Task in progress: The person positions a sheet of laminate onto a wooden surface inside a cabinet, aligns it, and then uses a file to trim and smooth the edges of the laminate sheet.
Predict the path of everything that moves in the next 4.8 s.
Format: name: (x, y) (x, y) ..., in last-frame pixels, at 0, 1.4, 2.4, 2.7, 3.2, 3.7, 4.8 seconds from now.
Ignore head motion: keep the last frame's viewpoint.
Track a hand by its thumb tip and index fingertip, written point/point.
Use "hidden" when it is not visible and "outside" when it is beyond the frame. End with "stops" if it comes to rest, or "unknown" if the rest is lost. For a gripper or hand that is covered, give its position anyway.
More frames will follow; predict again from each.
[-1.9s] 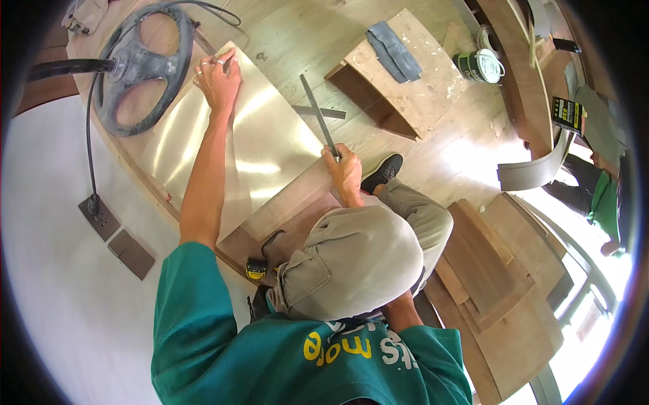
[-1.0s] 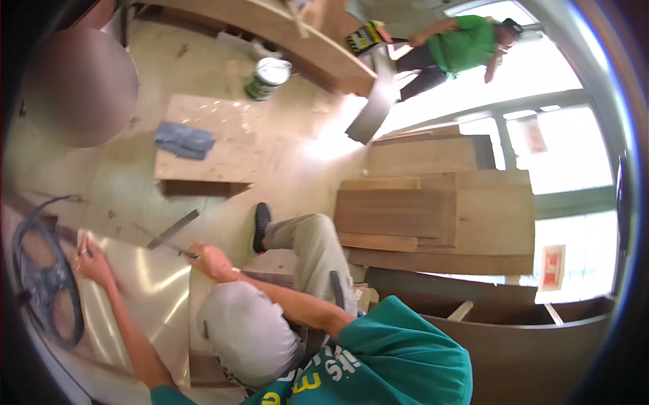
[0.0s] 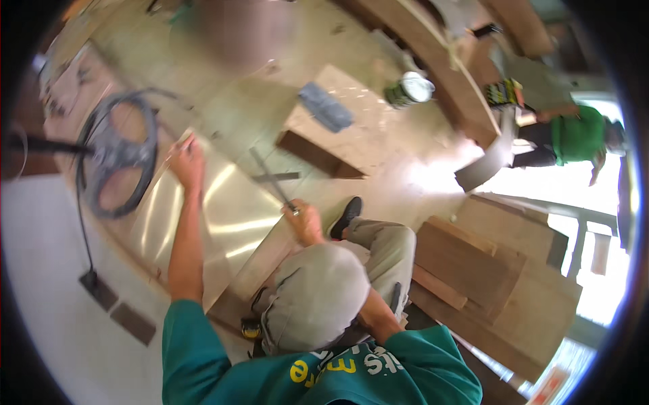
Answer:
glossy metallic laminate panel: (211, 216) (208, 216) (210, 218) (210, 228) (209, 228) (204, 225) (208, 235)
left hand: (195, 144)/(192, 136) (197, 143)/(193, 137) (211, 153)/(195, 138) (210, 154)/(193, 141) (209, 155)/(193, 140) (206, 155)/(191, 140) (209, 163)/(195, 146)

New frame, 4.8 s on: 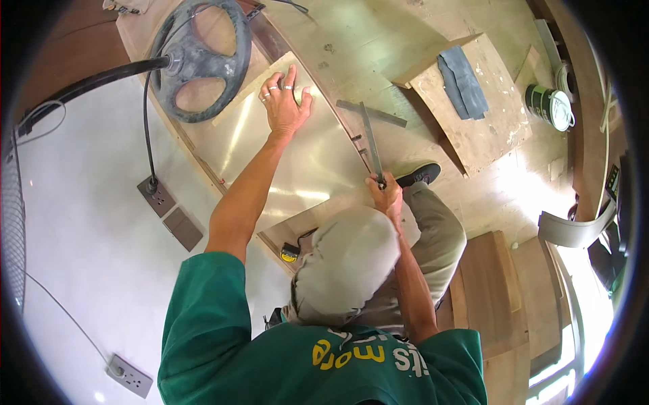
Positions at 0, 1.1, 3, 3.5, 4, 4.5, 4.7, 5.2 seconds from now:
flat metal file with pale handle: (374, 154) (375, 152) (307, 79) (374, 97) (468, 271) (472, 283) (477, 297) (563, 302)
left hand: (308, 91)/(294, 68) (309, 89)/(296, 65) (311, 88)/(303, 68) (301, 86)/(294, 64) (308, 88)/(297, 56) (319, 98)/(305, 51) (316, 98)/(300, 52) (315, 95)/(300, 49)
right hand: (370, 181)/(375, 178) (373, 177)/(380, 174) (308, 96)/(317, 73) (368, 135)/(385, 100) (460, 277)/(478, 268) (460, 288)/(480, 279) (465, 304)/(485, 293) (541, 321)/(570, 295)

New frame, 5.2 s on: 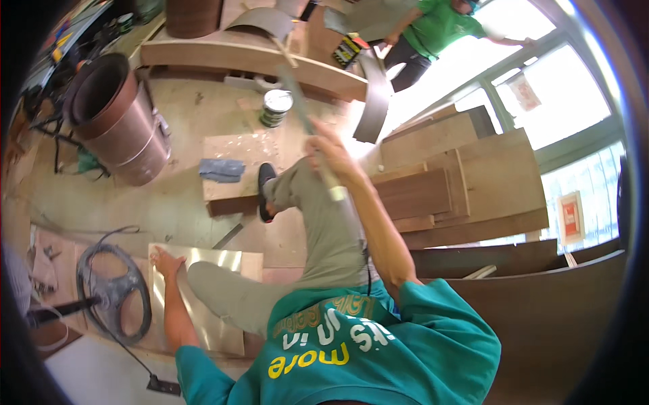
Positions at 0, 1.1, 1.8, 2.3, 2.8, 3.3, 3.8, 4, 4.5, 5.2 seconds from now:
flat metal file with pale handle: (308, 127) (273, 125) (279, 122) (281, 122) (286, 123) (295, 120) (281, 119) (283, 122) (282, 122) (286, 118)
right hand: (314, 141)/(313, 120) (274, 132)/(270, 116) (278, 127)/(277, 110) (278, 126)/(277, 110) (283, 125)/(284, 108) (290, 121)/(291, 106) (279, 125)/(280, 109) (279, 127)/(279, 111) (278, 127)/(278, 111) (286, 120)/(283, 108)

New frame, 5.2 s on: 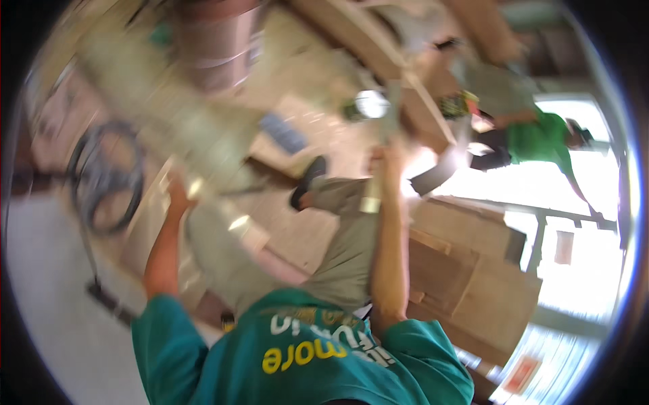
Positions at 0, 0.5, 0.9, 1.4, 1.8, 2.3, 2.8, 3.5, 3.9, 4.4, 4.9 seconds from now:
flat metal file with pale handle: (385, 147) (390, 152) (284, 191) (199, 175) (192, 173) (196, 172) (192, 164) (197, 167) (201, 173) (197, 177) (205, 181)
right hand: (384, 150)/(388, 135) (380, 158)/(389, 137) (283, 199)/(281, 177) (198, 180)/(198, 163) (193, 182)/(195, 166) (194, 182)/(194, 166) (191, 173)/(191, 155) (200, 179)/(196, 162) (204, 185)/(198, 166) (200, 187)/(196, 167) (206, 190)/(201, 171)

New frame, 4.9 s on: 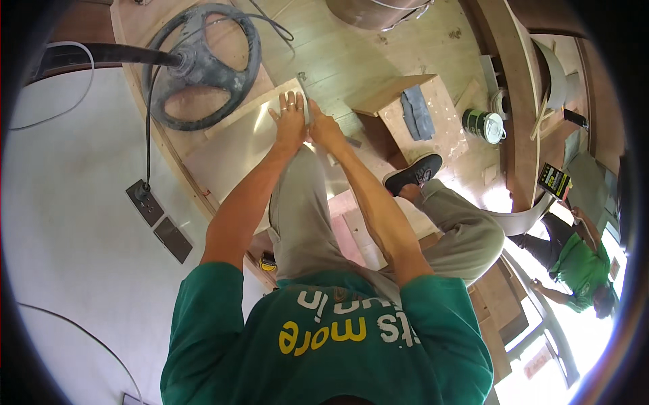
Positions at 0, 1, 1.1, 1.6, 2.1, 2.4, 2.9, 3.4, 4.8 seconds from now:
flat metal file with pale handle: (313, 113) (314, 124) (313, 114) (320, 125) (320, 125) (320, 128) (321, 127) (327, 137) (328, 144)
right hand: (311, 125)/(312, 100) (316, 133)/(315, 108) (317, 128)/(316, 104) (320, 142)/(321, 117) (321, 141)/(322, 117) (319, 148)/(321, 122) (322, 145)/(322, 119) (329, 150)/(329, 125) (329, 162)/(328, 137)

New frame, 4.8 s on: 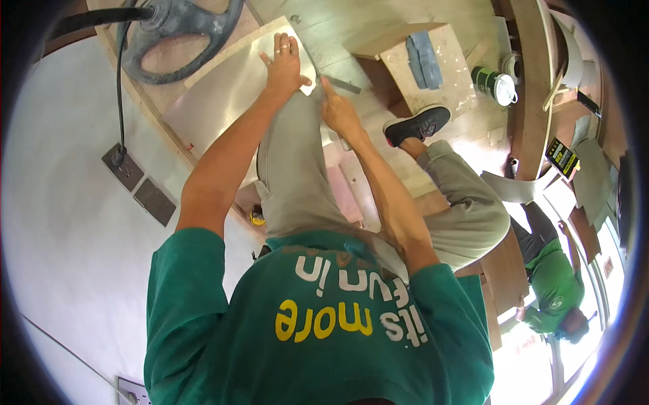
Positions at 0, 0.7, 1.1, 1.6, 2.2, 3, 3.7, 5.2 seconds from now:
flat metal file with pale handle: (323, 85) (324, 87) (325, 87) (326, 97) (330, 104) (331, 109) (335, 112) (344, 129)
right hand: (325, 105)/(324, 78) (329, 105)/(328, 79) (329, 106)/(328, 79) (330, 115)/(329, 87) (335, 116)/(332, 89) (337, 123)/(334, 98) (340, 129)/(338, 105) (347, 146)/(345, 120)

